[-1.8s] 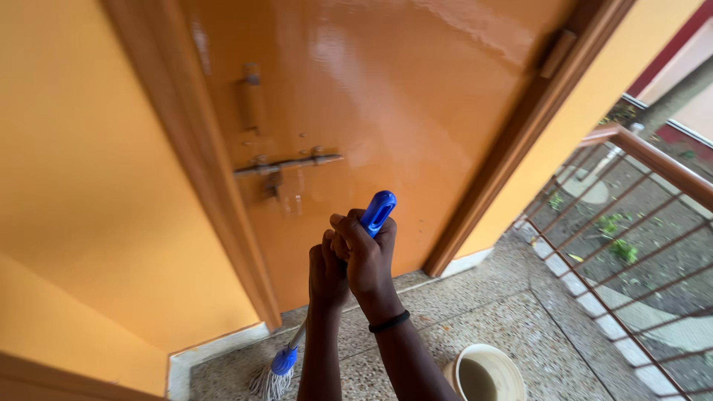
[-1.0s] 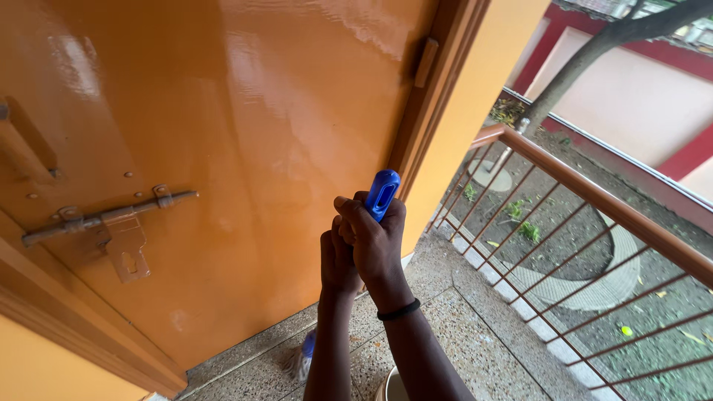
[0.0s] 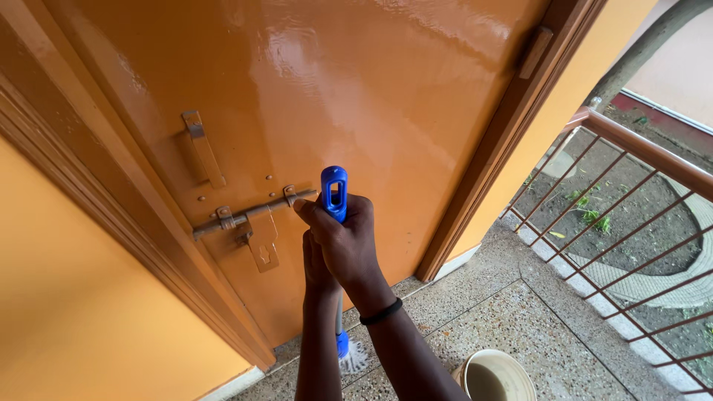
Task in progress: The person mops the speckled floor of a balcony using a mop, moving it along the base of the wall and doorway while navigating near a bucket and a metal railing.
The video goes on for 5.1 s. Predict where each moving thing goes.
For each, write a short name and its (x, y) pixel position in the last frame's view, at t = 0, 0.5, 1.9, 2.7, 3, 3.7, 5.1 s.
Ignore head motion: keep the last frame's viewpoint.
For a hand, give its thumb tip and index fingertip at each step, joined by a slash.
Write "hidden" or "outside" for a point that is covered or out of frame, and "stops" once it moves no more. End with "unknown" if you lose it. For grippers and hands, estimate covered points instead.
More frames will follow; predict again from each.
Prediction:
string mop with blue grip: (335, 209) (394, 192) (588, 205) (568, 156) (595, 144) (613, 142) (705, 168)
left hand: (344, 236)/(333, 228) (361, 212)/(372, 239) (568, 221)/(554, 221) (526, 186)/(516, 177) (552, 160)/(542, 177) (593, 150)/(590, 161) (658, 177)/(649, 194)
right hand: (303, 203)/(324, 233) (360, 189)/(381, 217) (602, 188)/(613, 214) (582, 144)/(591, 166) (653, 118)/(606, 147) (671, 110)/(622, 141) outside

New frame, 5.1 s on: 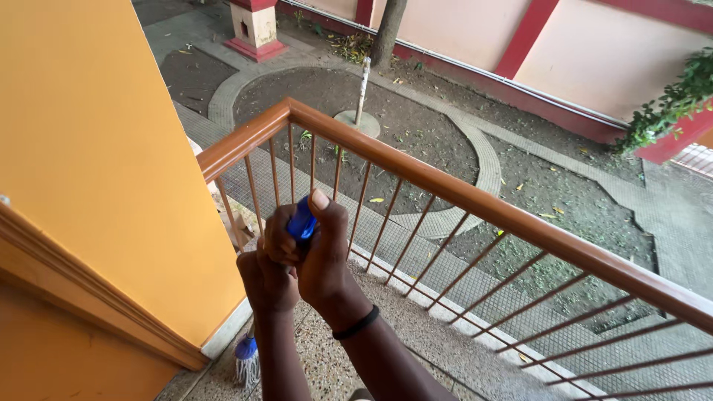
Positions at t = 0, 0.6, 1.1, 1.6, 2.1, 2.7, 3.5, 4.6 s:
string mop with blue grip: (300, 225) (287, 137) (265, 74) (285, 65) (307, 132) (253, 122) (293, 55) (489, 125)
left hand: (276, 237)/(288, 254) (273, 174)/(274, 185) (244, 105)/(266, 125) (261, 96)/(277, 117) (304, 158)/(300, 157) (252, 136)/(259, 149) (285, 99)/(283, 106) (450, 133)/(460, 163)
right hand: (322, 194)/(297, 250) (293, 98)/(281, 140) (264, 28)/(260, 77) (289, 19)/(280, 69) (314, 84)/(312, 126) (275, 57)/(290, 108) (304, 5)/(293, 55) (523, 83)/(480, 129)

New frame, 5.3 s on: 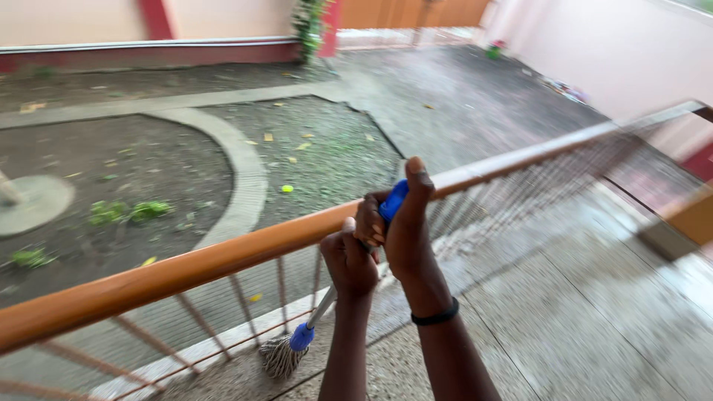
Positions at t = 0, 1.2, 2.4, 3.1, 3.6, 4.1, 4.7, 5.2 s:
string mop with blue grip: (391, 205) (372, 212) (429, 203) (651, 267) (687, 317) (644, 254) (568, 171) (557, 140)
left hand: (348, 221)/(370, 254) (364, 216)/(381, 209) (400, 212)/(418, 231) (578, 259)/(585, 288) (659, 312)/(650, 330) (614, 261)/(610, 284) (539, 183)/(553, 200) (516, 173)/(516, 172)
right hand: (420, 163)/(387, 230) (389, 169)/(357, 203) (462, 166)/(433, 214) outside/(679, 279) outside outside/(668, 262) (608, 135)/(578, 164) (599, 97)/(560, 139)

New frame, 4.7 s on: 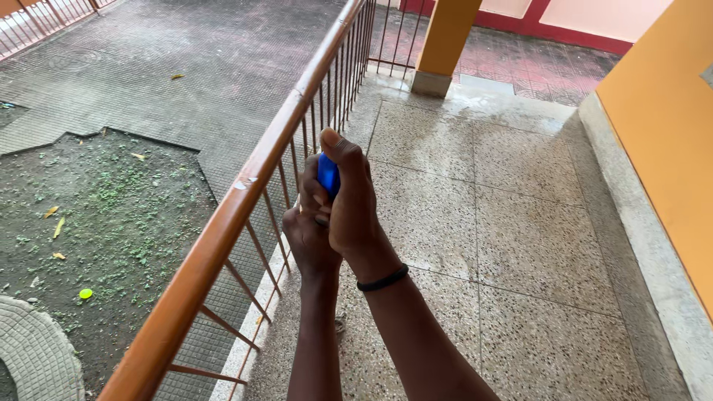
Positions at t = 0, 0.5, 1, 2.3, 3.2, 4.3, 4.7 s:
string mop with blue grip: (328, 178) (290, 143) (320, 126) (340, 114) (280, 127) (371, 62) (385, 60)
left hand: (312, 196)/(340, 195) (284, 190)/(283, 188) (302, 172)/(314, 184) (325, 132)/(344, 140) (281, 167)/(293, 164) (350, 103)/(361, 119) (362, 93)/(377, 108)
right hand: (331, 136)/(329, 185) (286, 90)/(288, 161) (318, 77)/(315, 138) (350, 64)/(348, 114) (272, 73)/(274, 138) (385, 9)/(366, 35) (400, 8)/(393, 58)

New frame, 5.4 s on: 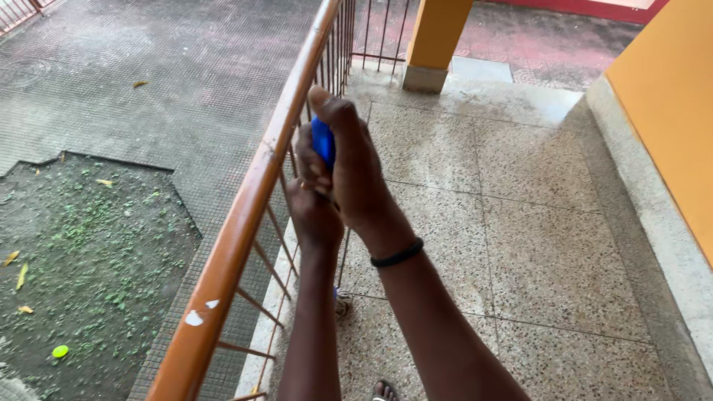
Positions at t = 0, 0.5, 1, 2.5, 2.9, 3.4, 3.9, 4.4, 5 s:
string mop with blue grip: (323, 145) (262, 114) (203, 117) (343, 17) (320, 33) (278, 78) outside outside outside
left hand: (312, 170)/(337, 175) (272, 152)/(290, 170) (253, 153)/(240, 146) (322, 64)/(344, 84) (316, 76)/(327, 70) (289, 99)/(287, 89) (264, 50)/(288, 66) (281, 51)/(298, 69) (318, 22)/(335, 41)
right hand: (328, 95)/(322, 151) (229, 52)/(248, 130) (140, 43)/(177, 129) outside/(350, 24) outside/(331, 30) (280, 14)/(290, 70) outside outside outside

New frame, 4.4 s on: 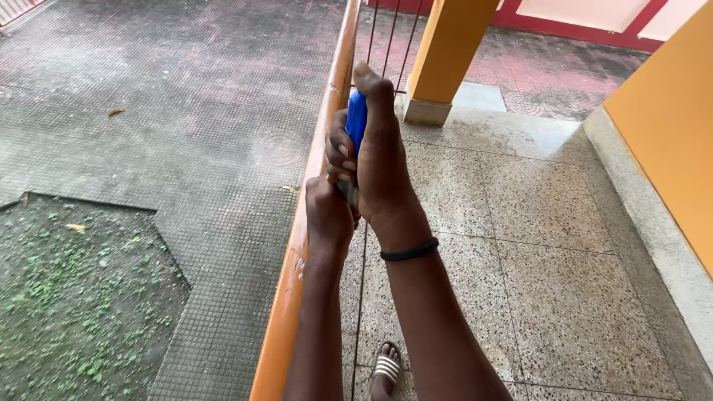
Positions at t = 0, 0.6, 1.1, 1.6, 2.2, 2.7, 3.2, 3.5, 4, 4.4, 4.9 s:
string mop with blue grip: (355, 125) (393, 77) (401, 74) (403, 102) (396, 123) (429, 93) (467, 43) (477, 35) (441, 82) (423, 124) (427, 142)
left hand: (332, 171)/(354, 193) (365, 118)/(385, 139) (371, 105)/(388, 124) (392, 109)/(393, 104) (383, 154)/(395, 162) (407, 134)/(415, 156) (435, 83)/(445, 107) (442, 71)/(452, 91) (435, 94)/(431, 110) (410, 137)/(422, 141) (417, 166)/(425, 163)
right hand: (365, 70)/(357, 139) (415, 22)/(403, 83) (426, 21)/(417, 81) (424, 55)/(414, 105) (414, 73)/(408, 135) (452, 41)/(438, 97) outside/(481, 47) outside/(490, 33) (472, 32)/(456, 82) (444, 77)/(436, 128) (452, 98)/(435, 142)

